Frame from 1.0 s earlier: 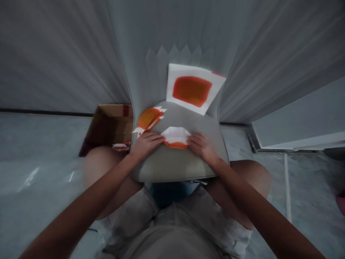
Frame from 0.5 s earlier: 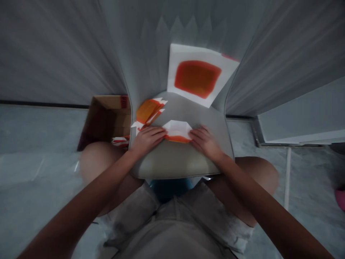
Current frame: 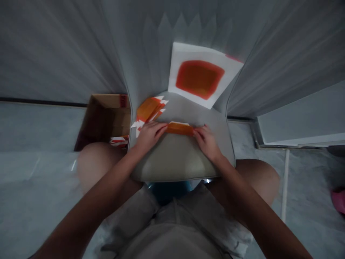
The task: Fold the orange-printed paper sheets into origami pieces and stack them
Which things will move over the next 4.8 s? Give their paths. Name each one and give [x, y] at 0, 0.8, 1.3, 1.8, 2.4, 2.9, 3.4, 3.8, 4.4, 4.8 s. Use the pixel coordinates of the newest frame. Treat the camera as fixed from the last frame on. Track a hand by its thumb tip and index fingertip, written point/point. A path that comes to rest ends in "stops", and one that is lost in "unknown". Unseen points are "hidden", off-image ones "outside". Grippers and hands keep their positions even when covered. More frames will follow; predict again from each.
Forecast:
folded orange and white paper piece: [180, 129] [180, 131] [185, 141] [179, 164] [181, 130] [182, 126] [181, 121] [182, 116] [185, 113] [187, 109]
left hand: [167, 129]/[169, 126] [173, 137]/[176, 128] [175, 143]/[178, 140] [183, 160]/[180, 160] [186, 125]/[184, 130] [185, 125]/[181, 130] [182, 119]/[180, 126] [181, 118]/[179, 124] [185, 121]/[181, 124] [181, 116]/[181, 119]
right hand: [193, 132]/[189, 131] [187, 139]/[184, 130] [194, 141]/[191, 141] [188, 152]/[187, 153] [192, 110]/[192, 115] [192, 108]/[190, 116] [189, 112]/[187, 117] [190, 110]/[187, 116] [184, 116]/[184, 120] [185, 110]/[184, 114]

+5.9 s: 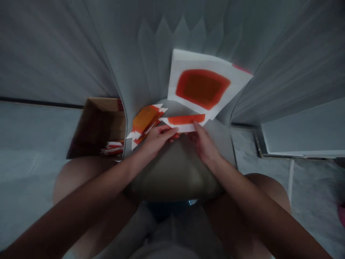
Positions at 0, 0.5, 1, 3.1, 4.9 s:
folded orange and white paper piece: [186, 122] [185, 123] [183, 126] [178, 159] [184, 134]
left hand: [181, 128]/[178, 131] [176, 122]/[173, 129] [166, 114]/[167, 117] [173, 147]/[173, 143] [183, 122]/[181, 125]
right hand: [193, 121]/[188, 126] [196, 121]/[193, 123] [199, 118]/[195, 123] unknown

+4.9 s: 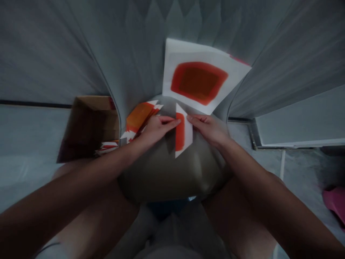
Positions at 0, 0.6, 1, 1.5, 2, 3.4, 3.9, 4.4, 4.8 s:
folded orange and white paper piece: [182, 131] [181, 126] [181, 121] [182, 114] [183, 113] [181, 163] [164, 160] [141, 117] [142, 115]
left hand: [181, 119]/[178, 122] [181, 122]/[178, 128] [182, 122]/[178, 130] [181, 120]/[176, 129] [181, 123]/[179, 132] unknown
right hand: [187, 115]/[184, 120] [185, 119]/[186, 126] [186, 119]/[189, 127] [183, 123]/[184, 127] [183, 122]/[184, 126] [192, 181]/[191, 164] [193, 159]/[189, 149] [201, 168]/[196, 161] [202, 160]/[196, 155]

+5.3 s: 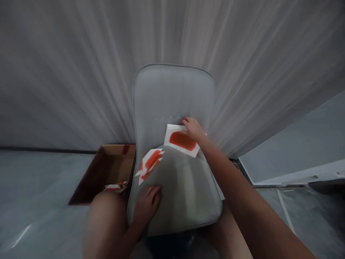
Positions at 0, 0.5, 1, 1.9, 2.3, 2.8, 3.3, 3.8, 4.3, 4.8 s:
orange-printed paper sheet: [183, 140] [183, 140] [179, 141] [180, 191] [181, 186] [182, 183] stops
left hand: [156, 193]/[160, 188] [157, 194]/[161, 189] [158, 194]/[161, 188] [163, 208]/[168, 203] [166, 189]/[164, 179] [178, 194]/[180, 186] [177, 193]/[179, 183] stops
right hand: [180, 129]/[180, 124] [182, 125]/[180, 127] [185, 151]/[181, 150] [200, 217]/[194, 213] [197, 189]/[196, 194] [195, 182]/[198, 176] [190, 189]/[191, 180] stops

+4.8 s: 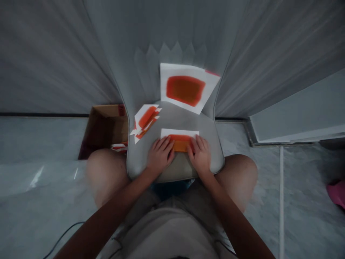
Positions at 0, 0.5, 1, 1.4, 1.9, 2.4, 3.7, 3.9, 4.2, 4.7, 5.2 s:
orange-printed paper sheet: [180, 141] [180, 141] [180, 141] [180, 141] [180, 141] [179, 141] [180, 142] [181, 140] [181, 141] [174, 149] [168, 158]
left hand: [173, 150]/[175, 141] [173, 149]/[174, 137] [173, 149]/[173, 136] [173, 149]/[173, 137] [173, 149]/[171, 136] [169, 149]/[166, 135] [197, 171]/[200, 156] [183, 165]/[185, 150] [164, 164]/[164, 149] [163, 167]/[164, 154] [165, 169]/[167, 162]
right hand: [189, 146]/[191, 137] [188, 146]/[190, 137] [188, 146]/[190, 137] [188, 146]/[190, 137] [188, 145]/[191, 136] [189, 147]/[193, 135] [191, 163]/[193, 149] [191, 162]/[195, 148] [190, 162]/[194, 149] [189, 166]/[188, 155] [181, 174]/[181, 160]

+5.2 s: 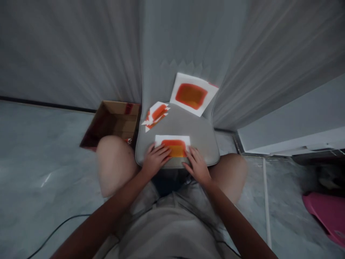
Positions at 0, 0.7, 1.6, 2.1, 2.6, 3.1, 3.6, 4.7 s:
orange-printed paper sheet: [173, 147] [178, 140] [173, 139] stops
left hand: [170, 155]/[172, 150] [168, 146]/[175, 142] [171, 146]/[174, 140] [171, 147]/[175, 140] [171, 146]/[175, 140] [170, 141]/[172, 137] [171, 147]/[171, 136] [170, 148]/[165, 132]
right hand: [184, 162]/[184, 149] [185, 139]/[184, 139] [181, 142]/[180, 135] unknown

